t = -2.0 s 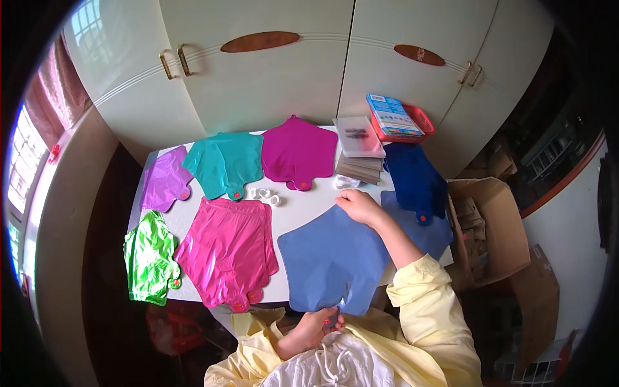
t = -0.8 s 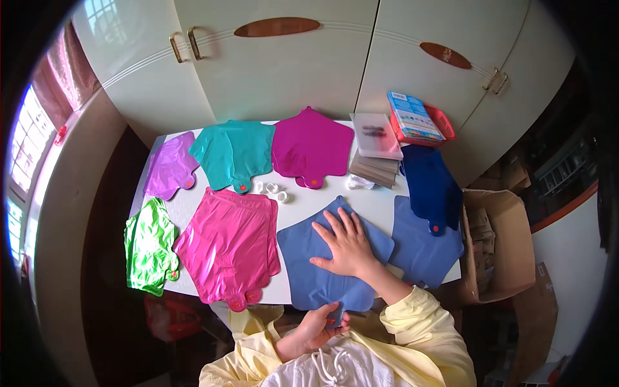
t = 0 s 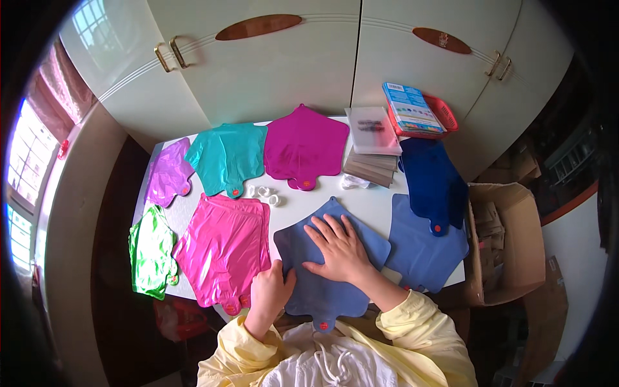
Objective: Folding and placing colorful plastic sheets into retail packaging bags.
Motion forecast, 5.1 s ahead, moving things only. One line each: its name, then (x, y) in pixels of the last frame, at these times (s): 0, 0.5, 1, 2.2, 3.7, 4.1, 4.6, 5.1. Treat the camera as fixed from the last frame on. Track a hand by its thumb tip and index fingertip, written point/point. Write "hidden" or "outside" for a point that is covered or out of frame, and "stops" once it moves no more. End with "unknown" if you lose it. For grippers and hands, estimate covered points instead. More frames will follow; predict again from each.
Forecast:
stack of star-shaped foil balloons, blue on one side and pink on the other: (330, 263) (337, 263) (338, 262) (340, 261) (339, 250) stops
left hand: (293, 272)/(279, 275) (316, 275)/(314, 263) (323, 274)/(322, 262) (317, 271)/(323, 250) (318, 287)/(314, 241) (326, 289)/(314, 233) (323, 240)/(310, 208) (334, 272)/(331, 224)
right hand: (306, 264)/(308, 226) (317, 254)/(315, 230) (326, 241)/(332, 236) (325, 264)/(328, 243) (325, 268)/(334, 229) (325, 291)/(336, 229) (324, 292)/(336, 229) (333, 276)/(349, 222)

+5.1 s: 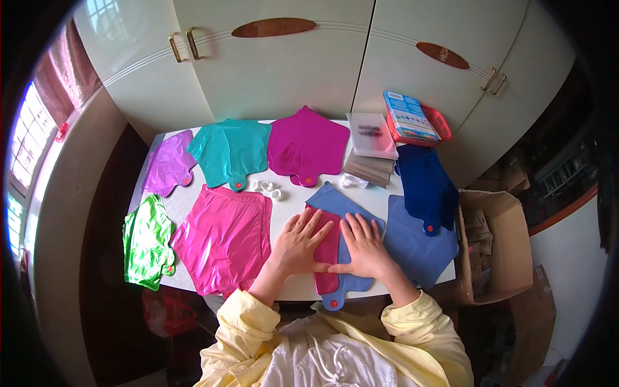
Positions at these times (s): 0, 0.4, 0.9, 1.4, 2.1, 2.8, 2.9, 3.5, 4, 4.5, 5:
right hand: (330, 270)/(347, 219) (352, 220)/(365, 203) (365, 223)/(371, 213) (357, 238)/(361, 230) (352, 235)/(367, 210) (355, 222)/(367, 203) (354, 221)/(363, 202) (365, 236)/(374, 232) (334, 258)/(337, 234) (333, 261)/(330, 239) (330, 265)/(327, 245)

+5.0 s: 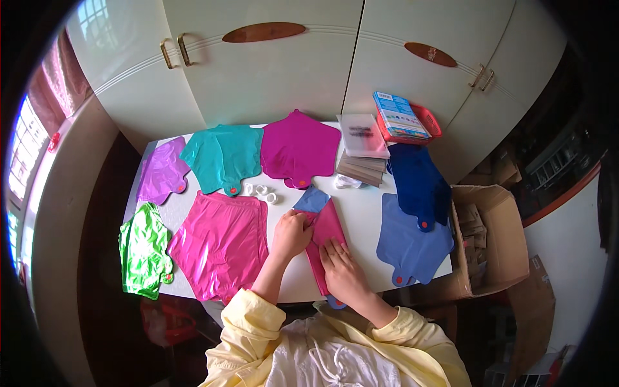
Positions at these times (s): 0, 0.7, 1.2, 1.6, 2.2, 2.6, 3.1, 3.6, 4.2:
left hand: (310, 229)/(306, 228) (310, 229)/(303, 227) (333, 239)/(338, 227) (325, 218)/(331, 205) (327, 214)/(329, 196) (331, 215)/(331, 197) (329, 214)/(331, 197) (335, 212)/(330, 195) (336, 212)/(330, 195)
right hand: (328, 266)/(324, 246) (326, 268)/(324, 248) (325, 270)/(323, 254) (329, 274)/(323, 252) (354, 234)/(353, 231) (341, 217)/(350, 211) (351, 262)/(362, 245) (353, 282)/(352, 256) (353, 291)/(344, 278)

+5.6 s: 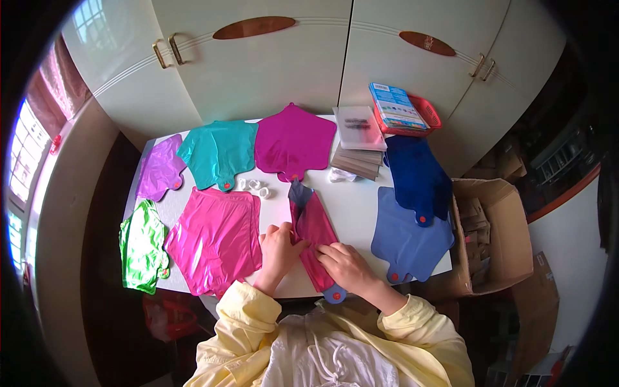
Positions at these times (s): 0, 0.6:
left hand: (306, 244)/(291, 228) (307, 243)/(293, 243)

